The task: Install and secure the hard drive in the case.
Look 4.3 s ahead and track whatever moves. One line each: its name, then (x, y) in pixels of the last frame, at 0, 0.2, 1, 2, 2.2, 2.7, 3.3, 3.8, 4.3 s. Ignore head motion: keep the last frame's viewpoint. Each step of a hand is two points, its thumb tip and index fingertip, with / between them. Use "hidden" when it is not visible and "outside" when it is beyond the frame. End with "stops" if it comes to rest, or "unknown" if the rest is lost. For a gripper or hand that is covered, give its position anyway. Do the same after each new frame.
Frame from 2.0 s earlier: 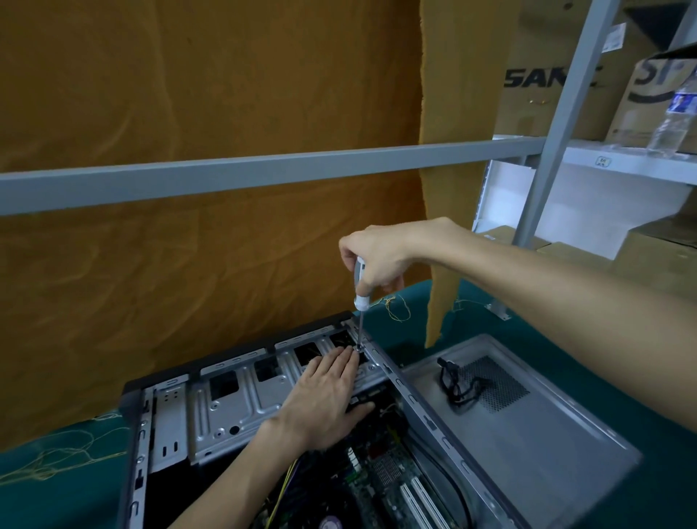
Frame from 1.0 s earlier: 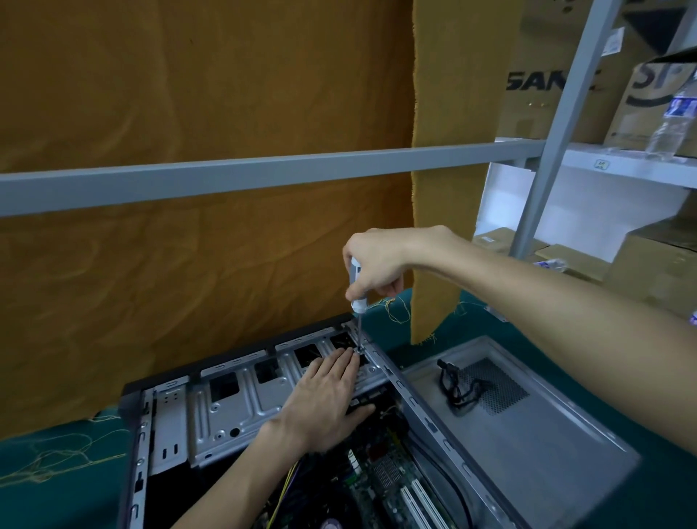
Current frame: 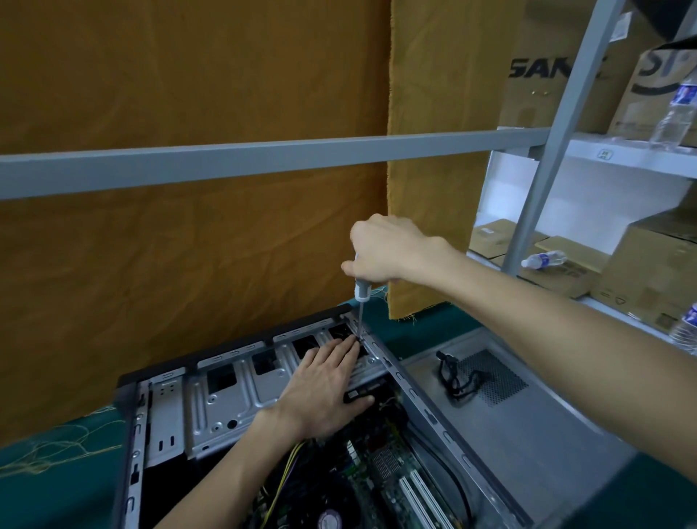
grey and white screwdriver: (363, 290) (359, 290) (359, 257) (358, 281) (380, 254) (405, 344) (401, 320) (384, 313) (393, 316)
small screw: hidden hidden hidden hidden hidden hidden hidden (334, 288) (314, 340)
left hand: (375, 394)/(359, 333) (376, 393)/(359, 333) (374, 396)/(354, 330) (376, 379)/(353, 333) (373, 365)/(355, 335) (348, 348)/(354, 340) (350, 346)/(355, 338) (330, 293)/(334, 281) (312, 342)/(313, 338)
right hand: (348, 264)/(368, 260) (347, 275)/(360, 270) (335, 252)/(346, 270) (322, 261)/(342, 275) (351, 226)/(364, 239) (416, 348)/(412, 352) (397, 334)/(401, 335) (334, 291)/(336, 293) (396, 285)/(396, 291)

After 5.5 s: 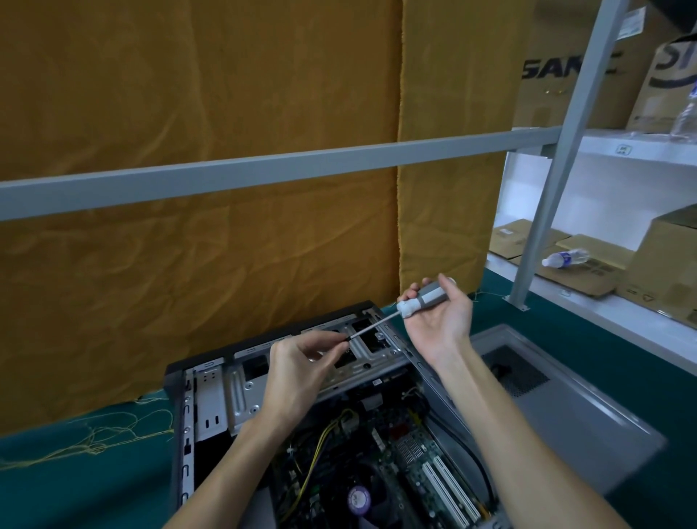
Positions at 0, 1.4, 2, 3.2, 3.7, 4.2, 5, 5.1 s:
grey and white screwdriver: (414, 304) (353, 307) (342, 304) (335, 302) (352, 306) (332, 305) stops
small screw: (348, 339) (343, 367) (343, 363) hidden hidden hidden hidden hidden
left hand: (348, 346)/(349, 337) (339, 369)/(347, 358) (342, 361)/(347, 358) (348, 345)/(349, 345) (350, 347)/(354, 342) (341, 344)/(350, 346) (346, 342)/(348, 352) (347, 355)/(350, 356)
right hand: (434, 277)/(425, 282) (339, 277)/(340, 284) (324, 278)/(328, 284) (318, 292)/(325, 282) (328, 299)/(329, 272) (327, 281)/(326, 266) (300, 278)/(327, 296) (305, 279)/(330, 301)

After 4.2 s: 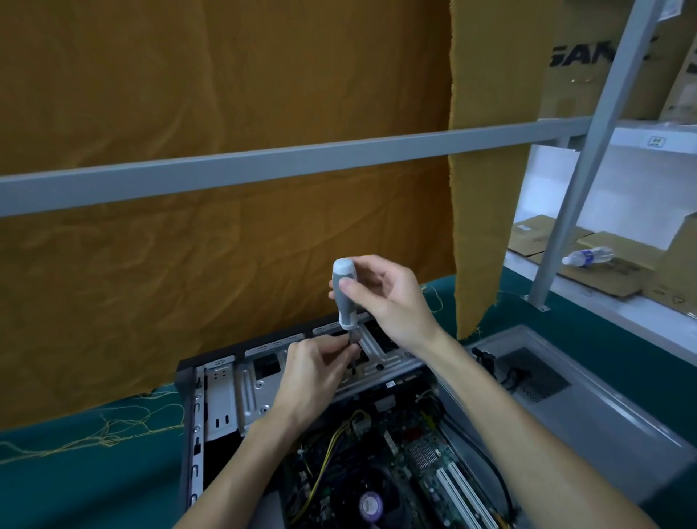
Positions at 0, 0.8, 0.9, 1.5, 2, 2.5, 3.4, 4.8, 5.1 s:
grey and white screwdriver: (346, 305) (353, 304) (352, 304) (359, 294) (415, 265) (435, 341) (452, 312) (462, 322) (464, 302)
small screw: hidden hidden hidden hidden hidden hidden (396, 284) (398, 334) (409, 347)
left hand: (354, 345)/(364, 347) (360, 343)/(361, 353) (360, 356)/(363, 357) (348, 373)/(362, 367) (363, 345)/(369, 330) (371, 343)/(360, 310) (391, 299)/(395, 284) (394, 341)/(394, 333) (411, 357)/(411, 338)
right hand: (342, 280)/(340, 264) (313, 277)/(341, 296) (318, 278)/(343, 301) (328, 278)/(349, 300) (381, 240)/(384, 227) (441, 339)/(436, 349) (396, 281)/(400, 284) (476, 296)/(476, 301) (468, 258)/(470, 267)

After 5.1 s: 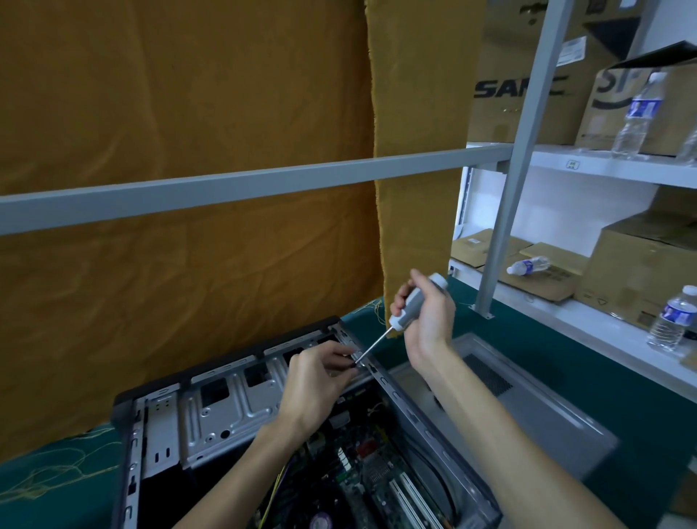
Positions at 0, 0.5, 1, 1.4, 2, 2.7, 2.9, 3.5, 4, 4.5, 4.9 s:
grey and white screwdriver: (404, 315) (373, 306) (365, 304) (360, 307) (366, 309) (362, 314) (367, 314) (364, 313) (364, 310) (361, 310) (366, 315)
left hand: (359, 371)/(358, 352) (355, 371)/(358, 343) (347, 372)/(355, 351) (348, 371)/(356, 352) (367, 393)/(356, 351) stops
right hand: (407, 273)/(408, 282) (353, 278)/(364, 294) (343, 275)/(358, 292) (337, 276)/(354, 294) (341, 279)/(355, 274) (340, 289)/(351, 274) (349, 291)/(355, 280) (345, 296)/(354, 277) (351, 298)/(351, 275) (351, 302)/(347, 278) (360, 303)/(368, 292)

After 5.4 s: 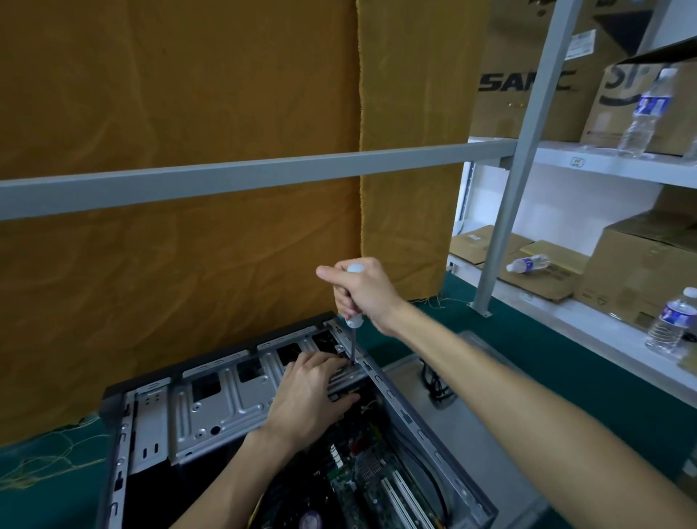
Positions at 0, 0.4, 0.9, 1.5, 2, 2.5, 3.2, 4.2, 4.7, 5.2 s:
grey and white screwdriver: (355, 309) (351, 307) (351, 307) (364, 307) (401, 342) (392, 368) hidden hidden hidden hidden
black SATA cable: (435, 384) (435, 384) (435, 384) (435, 384) (435, 384) (435, 384) (413, 340) (355, 382) (364, 391) (371, 402)
left hand: (360, 390)/(348, 351) (357, 394)/(347, 351) (356, 393)/(347, 353) (356, 392)/(347, 353) (357, 393)/(347, 354) (357, 392)/(347, 354) (357, 370)/(350, 354) (338, 383)/(350, 384) (354, 399)/(353, 405) (345, 388)/(346, 400)
right hand: (319, 274)/(342, 294) (316, 290)/(332, 301) (323, 288)/(338, 301) (332, 278)/(355, 288) (386, 337)/(388, 309) (397, 368)/(402, 362) (409, 348)/(411, 341) (353, 360)/(345, 354) (366, 345)/(366, 338) (397, 343)/(389, 342)

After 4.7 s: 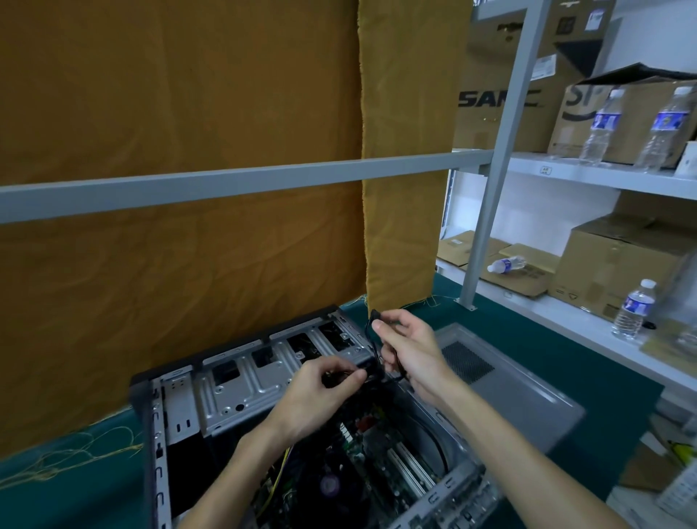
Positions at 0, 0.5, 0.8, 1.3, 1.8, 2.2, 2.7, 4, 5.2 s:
black SATA cable: (376, 360) (384, 369) (380, 361) (377, 360) (361, 364) (356, 360) (383, 379) (376, 363) (375, 372)
left hand: (366, 369)/(365, 376) (357, 361)/(358, 371) (333, 338)/(341, 349) (340, 343)/(344, 358) (333, 334)/(335, 342) (321, 331)/(327, 346) (341, 361)/(337, 382) (344, 362)/(354, 355) (360, 340)/(359, 306)
right hand: (373, 325)/(372, 320) (400, 322)/(393, 322) (410, 324)/(399, 323) (411, 321)/(401, 315) (370, 375)/(367, 352) (379, 379)/(369, 342) (411, 379)/(406, 374) (382, 341)/(375, 354) (367, 341)/(351, 352)

